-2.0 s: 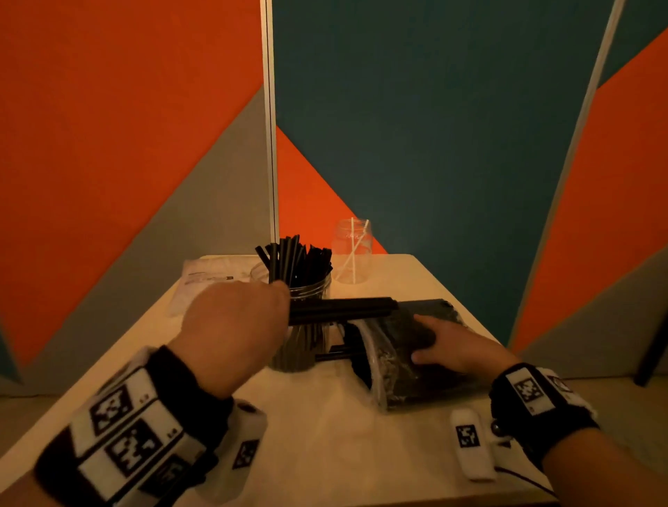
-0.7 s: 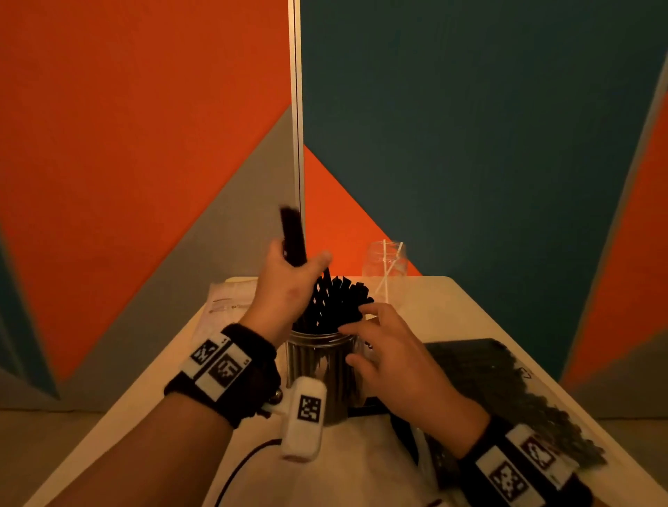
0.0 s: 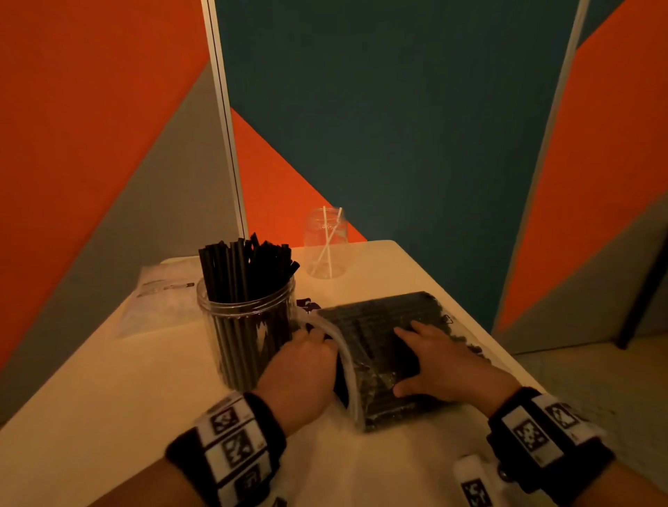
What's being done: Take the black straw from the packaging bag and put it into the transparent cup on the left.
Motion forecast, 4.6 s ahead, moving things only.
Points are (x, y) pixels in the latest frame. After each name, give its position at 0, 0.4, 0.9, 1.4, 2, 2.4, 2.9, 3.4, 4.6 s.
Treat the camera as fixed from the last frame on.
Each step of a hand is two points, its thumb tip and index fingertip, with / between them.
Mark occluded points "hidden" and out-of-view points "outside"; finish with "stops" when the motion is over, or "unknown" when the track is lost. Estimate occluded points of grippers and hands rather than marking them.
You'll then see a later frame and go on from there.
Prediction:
clear plastic bag of black straws: (391, 353) (401, 352) (398, 354) (395, 354) (391, 359) (385, 367) (385, 367) (383, 359) (396, 354)
bunch of black straws: hidden hidden hidden hidden (171, 375) (288, 346) (107, 179) (214, 273) hidden
left hand: (335, 362)/(347, 343) (339, 367)/(345, 350) (314, 361)/(317, 360) (335, 361)/(336, 350) (194, 354)/(215, 330) (294, 351)/(293, 340) (159, 172)/(148, 166) (198, 211)/(175, 200) (353, 356)/(357, 356)
right hand: (391, 392)/(395, 323) (394, 394)/(393, 323) (394, 397)/(391, 325) (394, 398)/(390, 326) (391, 395)/(395, 326) (359, 224)/(317, 246) (249, 319)/(243, 288) (338, 330)/(331, 298) (396, 382)/(394, 320)

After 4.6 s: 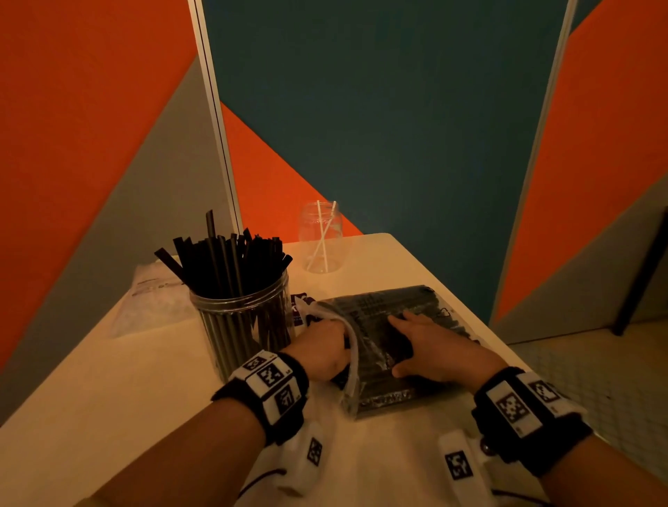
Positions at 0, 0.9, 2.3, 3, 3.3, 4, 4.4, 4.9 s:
clear plastic bag of black straws: (391, 345) (388, 347) (368, 359) (368, 359) (368, 359) (372, 358) (391, 347) (400, 341)
bunch of black straws: hidden (332, 357) (266, 358) (170, 194) (224, 268) hidden hidden hidden
left hand: (348, 348)/(352, 348) (321, 382)/(325, 358) (290, 366)/(292, 345) (203, 180)/(194, 180) (207, 217)/(190, 195) (246, 256)/(243, 224) (314, 358)/(318, 360) (348, 338)/(358, 330)
right hand: (392, 373)/(389, 312) (393, 376)/(391, 314) (287, 229)/(263, 263) (253, 322)/(241, 284) (253, 330)/(241, 282) (314, 334)/(308, 282) (362, 403)/(385, 330) (376, 420)/(379, 335)

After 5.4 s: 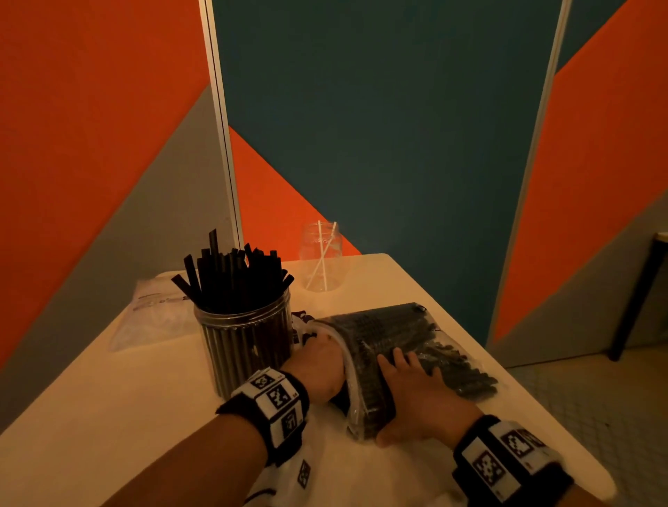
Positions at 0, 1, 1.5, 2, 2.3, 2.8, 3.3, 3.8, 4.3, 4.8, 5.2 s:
bunch of black straws: hidden hidden (306, 378) (189, 399) (253, 387) (186, 252) (206, 227) (215, 247) (206, 243) hidden hidden
left hand: (337, 366)/(338, 362) (332, 397)/(332, 358) (281, 384)/(290, 369) (174, 407)/(187, 400) (274, 396)/(273, 377) (219, 245)/(218, 242) (232, 211)/(227, 216) (238, 233)/(224, 248) (238, 223)/(179, 157) (253, 262)/(253, 246) (310, 375)/(316, 379)
right hand: (376, 444)/(380, 351) (379, 444)/(378, 354) (378, 442)/(378, 354) (356, 345)/(362, 302) (302, 257)/(268, 282) (253, 328)/(242, 304) (263, 333)/(244, 310) (252, 338)/(237, 311) (253, 332)/(237, 304) (260, 344)/(246, 294) (338, 411)/(369, 348)

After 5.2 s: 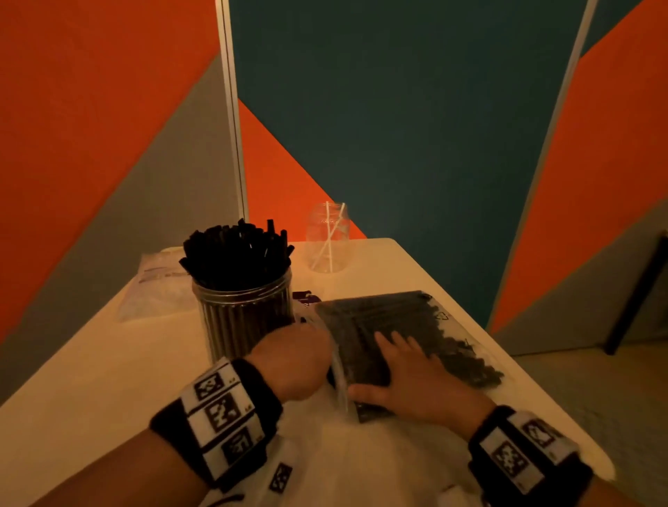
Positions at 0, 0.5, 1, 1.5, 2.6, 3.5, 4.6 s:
clear plastic bag of black straws: (399, 345) (407, 342) (393, 336) (397, 330) (387, 327) (396, 326) (396, 326)
bunch of black straws: hidden hidden hidden (351, 351) (312, 370) (263, 402) (234, 223)
left hand: (317, 352)/(323, 357) (339, 342)/(341, 342) (346, 352)/(336, 361) (349, 359)/(344, 370) (300, 401)/(293, 399) (288, 429)/(283, 416) (256, 221)/(240, 228)
right hand: (345, 388)/(376, 329) (343, 413)/(370, 337) (359, 417)/(366, 331) (348, 382)/(377, 319) (369, 400)/(369, 330) (285, 259)/(274, 295) (251, 304)/(250, 291)

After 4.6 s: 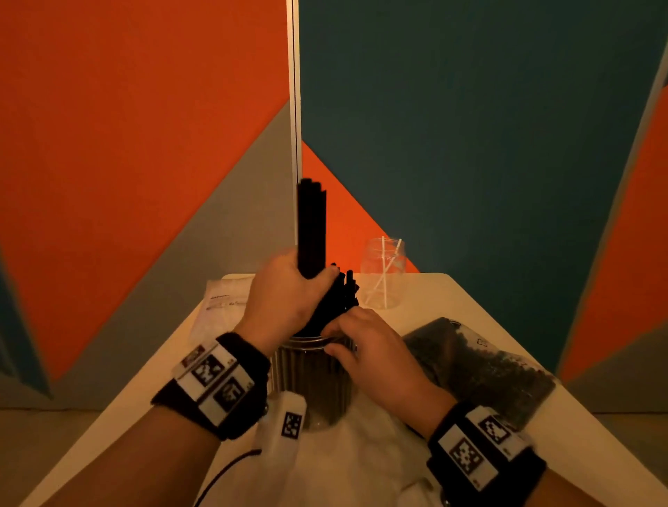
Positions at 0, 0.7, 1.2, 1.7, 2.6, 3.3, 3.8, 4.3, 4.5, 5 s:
clear plastic bag of black straws: (470, 374) (470, 374) (463, 381) (467, 377) (459, 378) (474, 394) stops
bunch of black straws: hidden hidden hidden hidden (422, 399) (312, 453) (385, 447) (311, 333) (279, 282) (284, 253)
left hand: (333, 266)/(317, 272) (341, 275)/(337, 253) (390, 345)/(384, 355) (439, 396)/(431, 405) (424, 416)/(411, 413) (318, 493)/(323, 474) (416, 486)/(410, 471) (345, 340)/(347, 336) (315, 289)/(317, 283) (314, 244)/(312, 252)
right hand: (324, 348)/(323, 334) (326, 347)/(325, 336) (415, 409)/(440, 353) (430, 462)/(454, 380) (435, 464)/(454, 379) (429, 448)/(448, 372) (412, 276)/(413, 331) (367, 259)/(356, 277) (334, 354)/(323, 337) (328, 350)/(325, 338)

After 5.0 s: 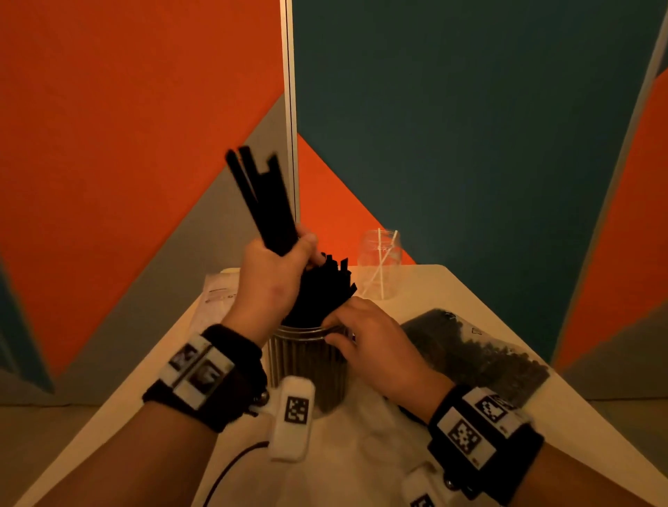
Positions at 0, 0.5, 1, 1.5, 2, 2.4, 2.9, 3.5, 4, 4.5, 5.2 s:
clear plastic bag of black straws: (464, 361) (464, 361) (464, 361) (462, 361) (473, 361) (472, 363) (457, 373) (462, 381) stops
bunch of black straws: (280, 243) (298, 281) hidden hidden hidden hidden hidden hidden hidden hidden hidden
bunch of black straws: hidden hidden hidden hidden hidden hidden (387, 389) (341, 421) (364, 374) (281, 296) (306, 288)
left hand: (309, 233)/(307, 240) (327, 242)/(273, 187) (343, 268)/(342, 249) (419, 393)/(420, 391) (423, 358)/(418, 375) (420, 369)/(411, 364) (375, 412)/(373, 407) (353, 451)/(359, 427) (406, 384)/(399, 380) (313, 290)/(313, 291) (327, 288)/(313, 268)
right hand: (324, 336)/(321, 325) (326, 335)/(323, 325) (359, 341)/(369, 303) (420, 432)/(442, 369) (427, 445)/(443, 375) (428, 443)/(445, 374) (425, 440)/(441, 380) (448, 313)/(435, 294) (348, 270)/(356, 291) (328, 345)/(320, 329) (329, 342)/(317, 324)

